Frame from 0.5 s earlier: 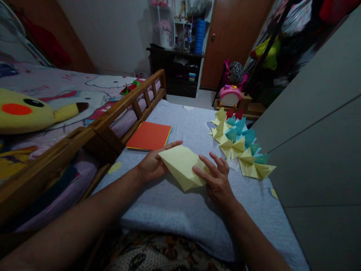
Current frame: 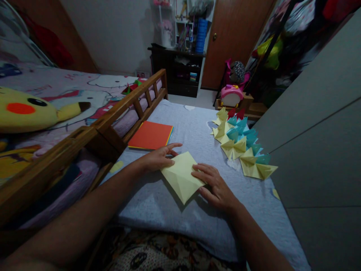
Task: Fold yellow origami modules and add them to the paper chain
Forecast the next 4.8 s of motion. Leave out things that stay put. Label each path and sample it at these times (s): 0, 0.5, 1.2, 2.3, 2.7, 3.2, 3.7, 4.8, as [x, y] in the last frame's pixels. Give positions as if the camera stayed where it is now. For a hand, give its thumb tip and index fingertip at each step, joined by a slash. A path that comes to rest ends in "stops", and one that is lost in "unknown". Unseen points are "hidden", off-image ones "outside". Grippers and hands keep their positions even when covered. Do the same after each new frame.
yellow origami paper sheet: [183, 175] [190, 178] [191, 176] [192, 172] [192, 169] [194, 166] [193, 170] [194, 172]
left hand: [175, 165]/[183, 147] [183, 163]/[192, 151] [167, 187]/[188, 179] [181, 173]/[185, 170] [180, 177]/[184, 177] [180, 166]/[184, 155] [182, 169]/[186, 167] [188, 162]/[190, 162]
right hand: [199, 189]/[191, 175] [209, 168]/[210, 165] [204, 180]/[197, 178] [201, 183]/[192, 172] [202, 182]/[194, 175] [210, 170]/[206, 168] [206, 172]/[201, 171] [206, 171]/[204, 173]

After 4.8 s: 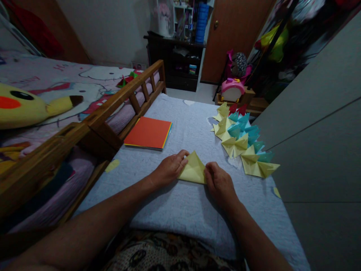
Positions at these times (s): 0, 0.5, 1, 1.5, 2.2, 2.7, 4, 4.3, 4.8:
left hand: [187, 160]/[190, 160] [190, 163]/[189, 162] [190, 168]/[190, 161] [190, 167]/[189, 161] [188, 168]/[187, 165] [188, 182]/[192, 176] [189, 165]/[185, 163] [188, 167]/[186, 165] [191, 166]/[193, 167]
right hand: [207, 170]/[204, 171] [207, 173]/[208, 180] [208, 174]/[207, 168] [217, 176]/[214, 173] [219, 181]/[217, 174] [225, 176]/[224, 177] [206, 170]/[204, 163] [206, 171]/[204, 166] [206, 164]/[208, 165]

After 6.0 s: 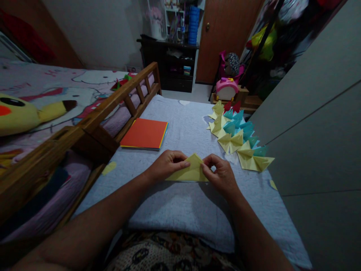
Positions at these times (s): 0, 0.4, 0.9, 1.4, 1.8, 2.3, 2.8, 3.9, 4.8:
yellow origami paper sheet: [192, 170] [192, 172] [192, 179] [191, 183] [192, 184] [192, 185] [192, 185] [191, 185] [191, 190]
left hand: [191, 165]/[190, 165] [191, 165]/[186, 171] [193, 170]/[188, 174] [195, 168]/[191, 176] [194, 169]/[191, 175] [194, 170]/[192, 175] [194, 170]/[192, 175] [192, 168]/[188, 172] [195, 173]/[191, 180]
right hand: [203, 165]/[203, 169] [203, 166]/[204, 170] [199, 164]/[199, 171] [196, 167]/[200, 175] [196, 167]/[199, 175] [196, 166]/[200, 174] [196, 168]/[200, 174] [197, 169]/[195, 164] [195, 168]/[198, 172]

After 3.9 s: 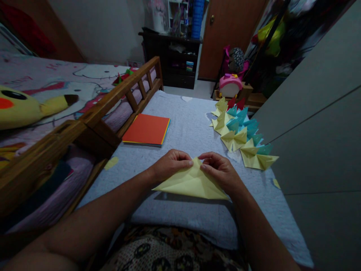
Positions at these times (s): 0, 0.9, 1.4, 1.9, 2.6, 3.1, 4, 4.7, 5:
yellow origami paper sheet: [193, 181] [194, 186] [194, 186] [192, 176] [192, 160] [194, 159] [188, 160] [191, 161] [193, 161]
left hand: [195, 165]/[191, 169] [198, 170]/[194, 177] [197, 170]/[194, 177] [194, 162]/[191, 168] [186, 157]/[186, 151] [190, 168]/[190, 169] [173, 177]/[175, 170] [166, 179]/[167, 174] [165, 179]/[166, 174]
right hand: [200, 166]/[198, 161] [198, 164]/[200, 169] [198, 164]/[200, 168] [197, 166]/[201, 170] [199, 153]/[198, 155] [198, 154]/[197, 153] [177, 163]/[192, 157] [203, 167]/[204, 147] [215, 169]/[216, 151]

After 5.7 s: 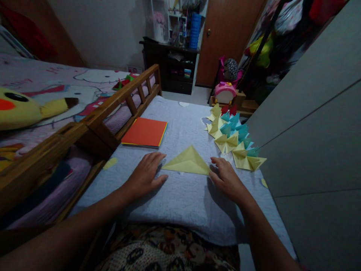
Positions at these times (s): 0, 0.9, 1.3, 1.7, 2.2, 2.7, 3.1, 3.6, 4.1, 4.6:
yellow origami paper sheet: [189, 163] [191, 158] [186, 154] [185, 153] [187, 153] [187, 155] [185, 157] [183, 158] [186, 158] [186, 158]
left hand: [165, 173]/[166, 157] [175, 154]/[174, 130] [178, 156]/[178, 148] [177, 158]/[177, 146] stops
right hand: [211, 172]/[209, 159] [212, 148]/[211, 151] [198, 159]/[192, 150] [191, 161]/[186, 156] [202, 155]/[204, 143] [204, 157]/[201, 148] [192, 161]/[187, 158] [188, 163]/[185, 162] [202, 160]/[201, 151] [202, 167]/[197, 154]

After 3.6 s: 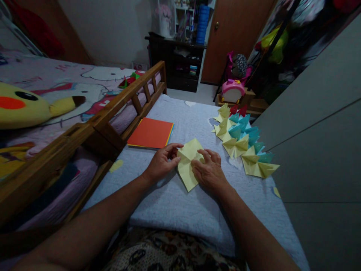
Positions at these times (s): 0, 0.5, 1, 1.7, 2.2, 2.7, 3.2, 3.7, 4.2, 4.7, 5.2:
yellow origami paper sheet: [190, 162] [193, 162] [193, 163] [192, 161] [191, 163] [194, 175] [194, 178] [192, 181] [191, 180] [191, 179] [191, 177]
left hand: [182, 158]/[184, 147] [182, 161]/[184, 146] [182, 160]/[183, 148] [182, 158]/[183, 156] [186, 160]/[188, 161] [194, 166]/[195, 164] [196, 169]/[196, 171] [194, 168]/[193, 171] [193, 169]/[192, 172] [195, 167]/[191, 164] [194, 163]/[192, 165]
right hand: [195, 168]/[191, 165] [209, 164]/[208, 155] [210, 173]/[204, 158] [209, 166]/[205, 159] [206, 165]/[203, 164] [204, 166]/[205, 165] [201, 168]/[203, 168] [200, 170]/[199, 172] [198, 169]/[197, 172] [198, 167]/[197, 169] [194, 167]/[195, 172]

